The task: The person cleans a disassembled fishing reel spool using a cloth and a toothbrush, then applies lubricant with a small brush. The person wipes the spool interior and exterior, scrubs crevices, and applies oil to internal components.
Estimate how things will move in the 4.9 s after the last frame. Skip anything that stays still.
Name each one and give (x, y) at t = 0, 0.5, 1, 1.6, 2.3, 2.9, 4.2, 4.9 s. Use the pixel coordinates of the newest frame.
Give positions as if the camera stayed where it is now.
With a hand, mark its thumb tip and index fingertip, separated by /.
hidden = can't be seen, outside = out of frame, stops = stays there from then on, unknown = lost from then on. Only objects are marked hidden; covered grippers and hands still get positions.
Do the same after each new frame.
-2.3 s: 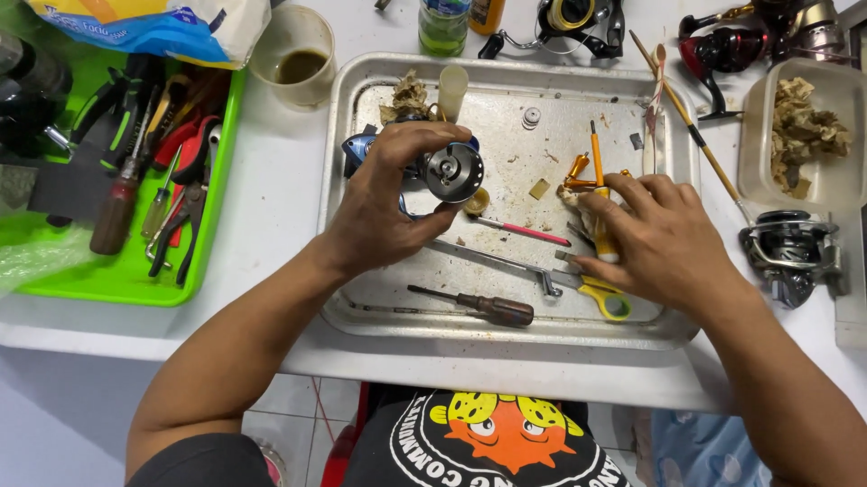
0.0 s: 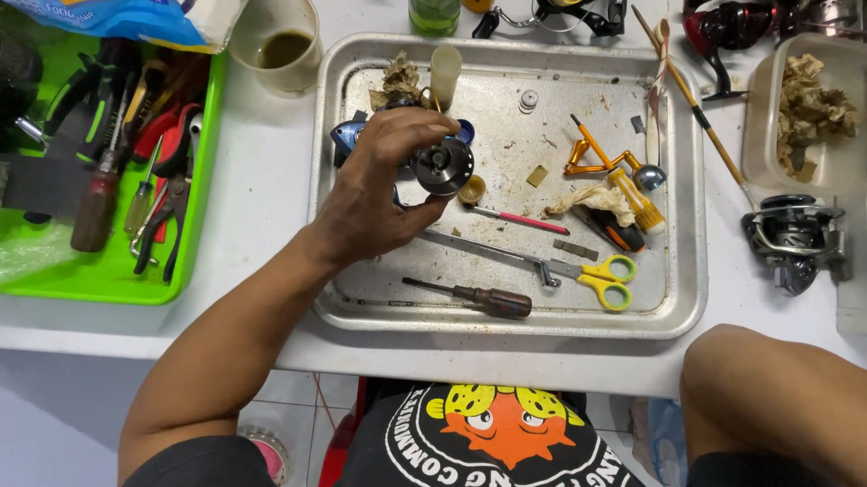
metal fishing reel spool: (442, 165) (445, 168) (452, 177) (441, 165) (399, 136) (421, 195) (464, 230) (457, 229)
small pink-handled brush: (519, 219) (519, 219) (519, 219) (519, 219) (501, 216) (512, 188) (556, 213) (570, 206)
left hand: (452, 194)/(436, 132) (451, 196)/(440, 135) (456, 203)/(445, 152) (460, 192)/(434, 138) (414, 170)/(396, 99) (474, 205)/(466, 171) (512, 244)/(505, 232) (500, 231)/(508, 215)

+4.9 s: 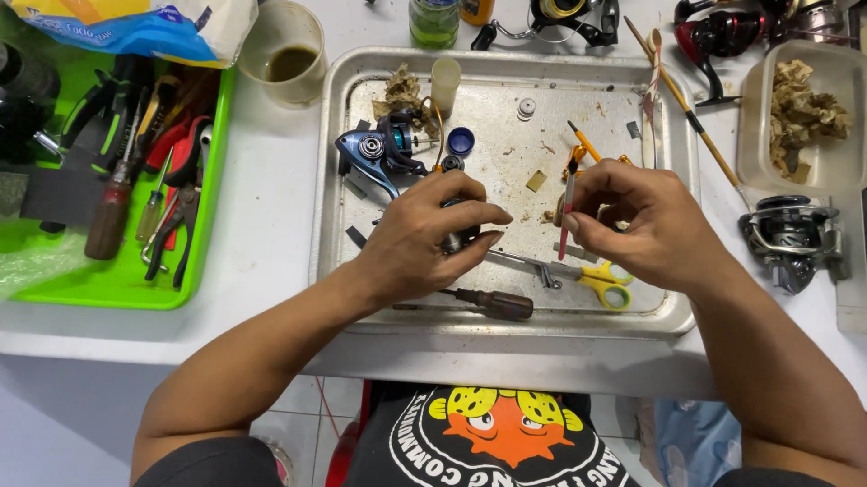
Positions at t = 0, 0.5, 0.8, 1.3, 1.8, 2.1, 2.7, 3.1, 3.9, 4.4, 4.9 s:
metal fishing reel spool: (458, 234) (443, 219) (427, 211) (421, 202) (391, 187) (382, 179) (388, 182) (391, 185) stops
small pink-handled brush: (566, 210) (481, 180) (463, 164) (447, 151) (411, 128) (402, 114) (413, 121) (418, 126) stops
orange oil bottle with black nozzle: (477, 9) (477, 9) (477, 9) outside (571, 17) (569, 149) (545, 168) (543, 169) stops
left hand: (500, 236)/(507, 220) (494, 229)/(493, 215) (480, 214)/(476, 213) (474, 206)/(475, 201) (447, 186)/(448, 177) (440, 174)/(438, 172) (442, 182)/(440, 181) (446, 184)/(441, 182) (446, 186)/(441, 183) stops
right hand: (565, 225)/(567, 214) (488, 193)/(486, 188) (517, 25)/(529, 14) outside (566, 44)/outside (585, 171)/(588, 132) (569, 171)/(559, 151) (577, 167)/(560, 152) (569, 171)/(559, 152) (564, 175)/(558, 152) (560, 175)/(554, 152)

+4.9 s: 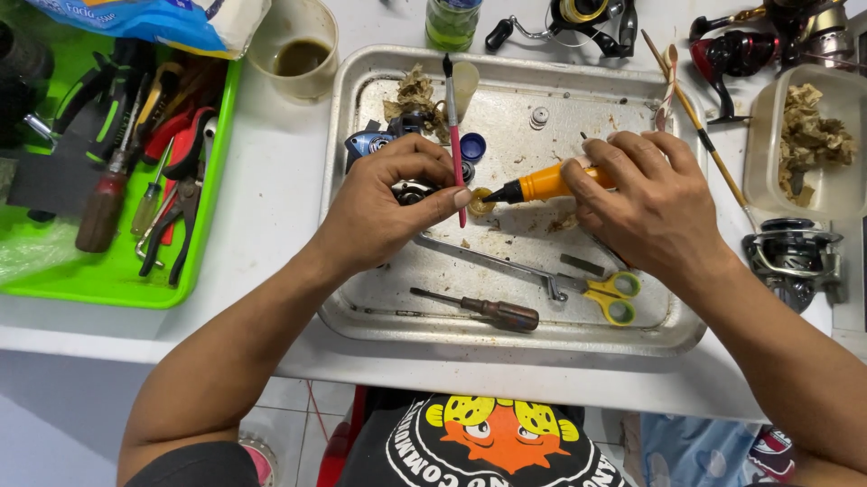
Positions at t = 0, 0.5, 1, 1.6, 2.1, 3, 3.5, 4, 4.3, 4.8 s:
metal fishing reel spool: (410, 193) (417, 194) (428, 208) (426, 206) (427, 207) (434, 208) (440, 220) (442, 226) (452, 234) (432, 233)
small pink-handled brush: (455, 139) (439, 119) (399, 99) (397, 94) (401, 95) (417, 103) (454, 130) (466, 130) (492, 143) (527, 167)
orange oil bottle with black nozzle: (557, 181) (555, 182) (553, 182) (552, 182) (554, 179) hidden hidden outside stops
left hand: (466, 196)/(459, 196) (456, 174)/(463, 175) (426, 157)/(450, 158) (419, 151)/(430, 161) (422, 153)/(429, 163) (431, 160)/(443, 171) (466, 184)/(464, 193) (467, 188)/(469, 197) (485, 201)/(483, 208) (462, 237)/(461, 230)

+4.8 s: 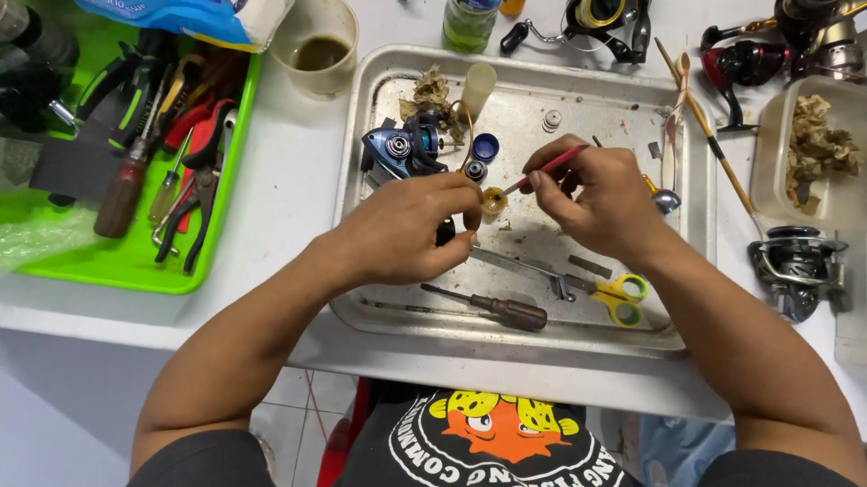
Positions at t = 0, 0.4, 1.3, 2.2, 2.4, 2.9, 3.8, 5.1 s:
metal fishing reel spool: (444, 231) (448, 239) hidden (453, 241) (449, 211) (462, 218) (521, 236) (546, 210)
small pink-handled brush: (539, 170) (524, 176) (523, 180) (523, 178) (527, 177) (560, 203) (563, 203) (584, 184)
left hand: (473, 237)/(473, 230) (456, 244)/(470, 237) (458, 248)/(474, 238) (465, 243)/(487, 221) (488, 209)/(491, 165) (441, 205)/(456, 107) (421, 235)/(397, 129) (379, 388)/(456, 444)
right hand: (534, 178)/(529, 169) (517, 181)/(514, 178) (513, 185)/(508, 180) (509, 185)/(507, 180) (514, 185)/(509, 180) (543, 207)/(525, 205) (513, 262)/(553, 201) (525, 237)/(569, 179)

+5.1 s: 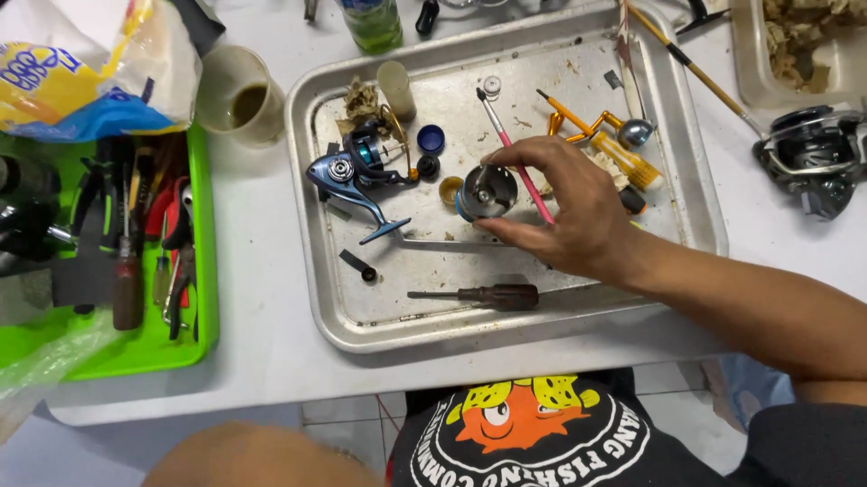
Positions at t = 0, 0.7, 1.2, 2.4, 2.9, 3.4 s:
metal fishing reel spool: (486, 193) (476, 235) (465, 249) (450, 231) stops
small pink-handled brush: (516, 156) (508, 199) (495, 216) (519, 270) stops
left hand: (226, 475)/(393, 477) (464, 275)/(457, 184) (461, 270)/(479, 193) (446, 272)/(452, 170) (450, 276)/(455, 170) (455, 278)/(455, 171)
right hand: (478, 226)/(497, 157) (476, 267)/(495, 209) (470, 290)/(479, 232) (517, 278)/(498, 262) (516, 289)/(493, 272) (514, 285)/(494, 268)

